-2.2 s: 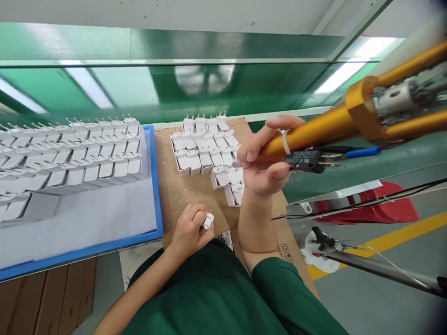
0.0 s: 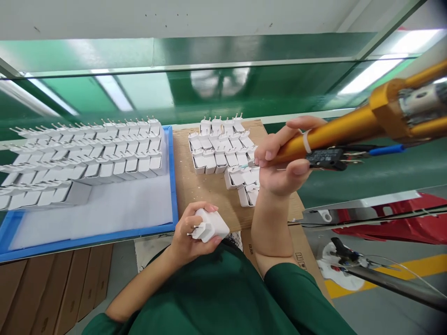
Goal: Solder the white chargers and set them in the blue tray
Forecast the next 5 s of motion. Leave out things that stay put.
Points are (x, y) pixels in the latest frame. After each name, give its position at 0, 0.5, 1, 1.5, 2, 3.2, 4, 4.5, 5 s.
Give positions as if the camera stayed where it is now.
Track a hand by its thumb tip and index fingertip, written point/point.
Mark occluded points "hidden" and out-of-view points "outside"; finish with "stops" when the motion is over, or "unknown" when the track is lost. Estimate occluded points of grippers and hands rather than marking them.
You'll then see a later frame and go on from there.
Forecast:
gold dispensing tool: (351, 124) (320, 109) (313, 118) (289, 136) (300, 135) (351, 145) (382, 172) (438, 223) hidden
white charger: (212, 226) (184, 238) (97, 201) (90, 203) (86, 196) (71, 200) stops
white charger: (244, 196) (244, 196) (244, 196) (244, 196) (244, 196) (241, 190) (220, 204) (216, 200) (217, 202)
left hand: (219, 236)/(206, 229) (193, 237)/(183, 228) (122, 194)/(109, 199) (101, 206)/(98, 198) (102, 199)/(89, 194) (252, 204)/(243, 188) (213, 202)/(216, 197) (222, 207)/(216, 190) (222, 209)/(218, 187)
right hand: (298, 166)/(286, 130) (276, 138)/(275, 112) (285, 143)/(286, 141) (285, 144)/(283, 145) (292, 148)/(287, 138) (300, 185)/(285, 144) (313, 223)/(293, 162) (334, 279)/(309, 199) (327, 281)/(311, 201)

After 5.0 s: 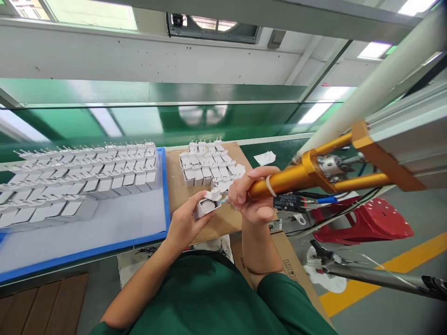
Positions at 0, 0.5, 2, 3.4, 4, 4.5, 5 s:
gold dispensing tool: (295, 178) (293, 178) (286, 182) (287, 181) (286, 180) (287, 180) (287, 176)
right hand: (265, 217)/(255, 178) (264, 212)/(254, 178) (251, 224)/(242, 181) (253, 216)/(239, 181) (253, 217)/(240, 180) (253, 215)/(241, 179) (261, 228)/(242, 178)

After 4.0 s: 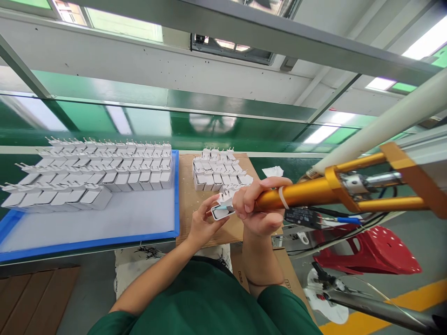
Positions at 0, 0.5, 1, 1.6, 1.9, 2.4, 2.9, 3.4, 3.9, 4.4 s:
gold dispensing tool: (314, 192) (313, 192) (312, 189) (315, 190) (314, 191) (313, 190) (311, 189) (309, 188) (309, 187) (303, 185)
white charger: (221, 210) (221, 211) (213, 213) (221, 211) (222, 213) (220, 218) stops
left hand: (228, 217)/(219, 197) (227, 218)/(219, 197) (217, 221)/(215, 202) (223, 217)/(228, 206) (222, 217)/(229, 209) (225, 223)/(227, 210) (226, 222)/(226, 213) (222, 223)/(226, 215) (222, 216)/(225, 211) (225, 217)/(223, 209)
right hand: (278, 222)/(266, 187) (278, 220)/(266, 187) (283, 234)/(266, 186) (290, 231)/(272, 188) (290, 231)/(272, 189) (289, 228)/(273, 188) (287, 227)/(270, 188) (286, 223)/(270, 186) (287, 220)/(271, 185) (282, 214)/(265, 181)

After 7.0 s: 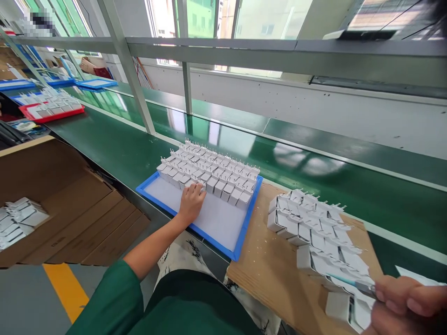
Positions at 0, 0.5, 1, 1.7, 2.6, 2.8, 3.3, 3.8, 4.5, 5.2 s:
white charger: (305, 258) (305, 258) (305, 258) (300, 255) (303, 267) (300, 268) (308, 267) stops
left hand: (199, 194)/(205, 193) (196, 198)/(209, 188) (196, 201)/(210, 191) (298, 270)/(307, 248) (292, 260)/(296, 259) (297, 283)/(297, 256) (295, 274)/(304, 255) (302, 279)/(312, 257) (300, 278)/(311, 256) (298, 276)/(307, 254)

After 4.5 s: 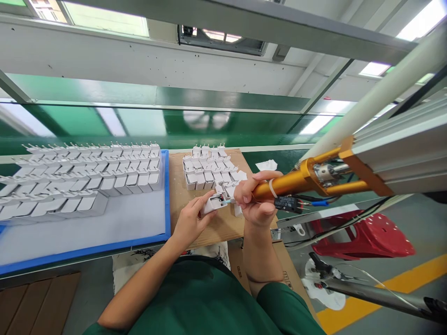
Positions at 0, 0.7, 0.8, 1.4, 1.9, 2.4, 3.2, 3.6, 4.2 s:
left hand: (214, 211)/(214, 193) (213, 211)/(213, 193) (213, 211)/(211, 193) (220, 215)/(215, 199) stops
right hand: (268, 211)/(258, 180) (270, 216)/(257, 179) (272, 217)/(258, 180) (261, 221)/(249, 181) (262, 216)/(248, 183) stops

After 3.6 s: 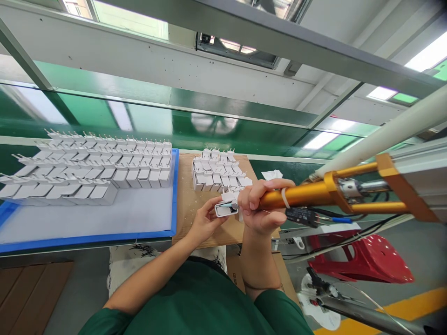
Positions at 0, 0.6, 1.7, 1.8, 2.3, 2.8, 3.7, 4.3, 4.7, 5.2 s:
white charger: (226, 208) (226, 209) (213, 209) (214, 208) (219, 206) (218, 211) stops
left hand: (229, 217)/(224, 200) (229, 218)/(224, 201) (217, 216)/(216, 203) (220, 212)/(218, 201) (218, 209)/(224, 201) (220, 215)/(223, 200) (222, 216)/(223, 207) (218, 215)/(224, 209) (216, 211)/(224, 208) (217, 212)/(216, 210)
right hand: (283, 220)/(269, 189) (282, 221)/(269, 190) (292, 227)/(273, 188) (292, 227)/(274, 188) (293, 226)/(276, 188) (292, 224)/(276, 188) (291, 222)/(272, 188) (290, 220)/(271, 187) stops

